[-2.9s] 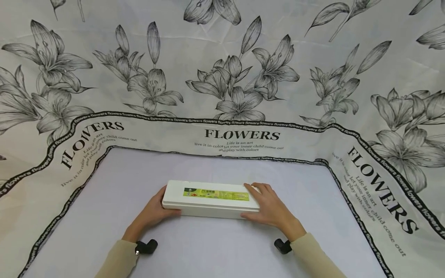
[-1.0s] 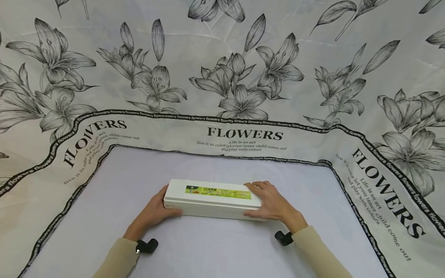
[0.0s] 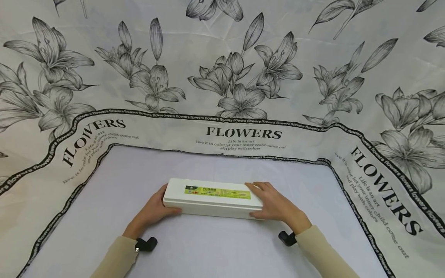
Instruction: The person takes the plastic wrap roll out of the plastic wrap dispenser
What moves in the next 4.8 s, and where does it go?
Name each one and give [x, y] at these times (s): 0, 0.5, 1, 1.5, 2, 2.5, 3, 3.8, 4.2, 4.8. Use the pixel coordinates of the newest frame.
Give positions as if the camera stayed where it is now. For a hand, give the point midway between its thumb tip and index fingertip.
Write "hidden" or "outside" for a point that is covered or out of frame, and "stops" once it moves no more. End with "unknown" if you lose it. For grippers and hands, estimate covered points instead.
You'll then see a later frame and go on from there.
white dispenser lid with green label: [218, 194] [217, 193] [218, 193] [217, 192] [218, 188] [221, 183] [227, 180] [243, 178] [253, 177] [269, 179]
right hand: [254, 198] [252, 198] [251, 197] [252, 197] [252, 193] [255, 189] [261, 189] [276, 191] [284, 191] [300, 195]

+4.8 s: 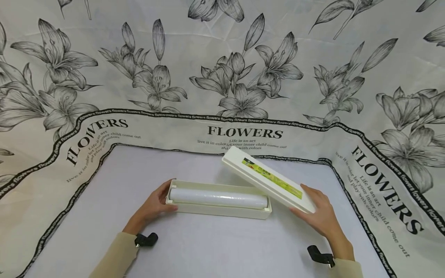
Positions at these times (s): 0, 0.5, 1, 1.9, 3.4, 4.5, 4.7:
white dispenser lid with green label: [270, 180] [275, 182] [277, 182] [279, 185] [291, 188] [296, 191] [298, 192]
right hand: [302, 195] [305, 199] [305, 199] [308, 201] [318, 206] [325, 209] [326, 211]

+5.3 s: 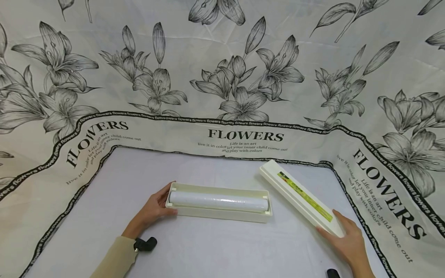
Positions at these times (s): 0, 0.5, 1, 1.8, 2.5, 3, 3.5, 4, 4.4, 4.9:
white dispenser lid with green label: [304, 198] [307, 199] [312, 200] [319, 200] [321, 200] [325, 201] [327, 202] stops
right hand: [332, 218] [336, 219] [341, 220] [347, 220] [350, 221] [353, 223] stops

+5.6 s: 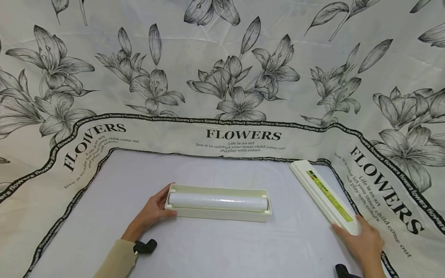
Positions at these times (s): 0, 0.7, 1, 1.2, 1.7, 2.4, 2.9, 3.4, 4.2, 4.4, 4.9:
right hand: [353, 219] [350, 219] [348, 216] [345, 210] [321, 206] [300, 201] [280, 201] [267, 201] [259, 199] stops

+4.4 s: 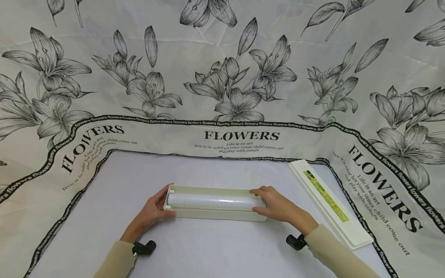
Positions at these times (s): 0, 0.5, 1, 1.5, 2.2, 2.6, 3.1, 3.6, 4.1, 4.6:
plastic wrap roll: [216, 202] [217, 202] [217, 202] [217, 200] [216, 200] [216, 200] [217, 199] [221, 200] [223, 198] [225, 195]

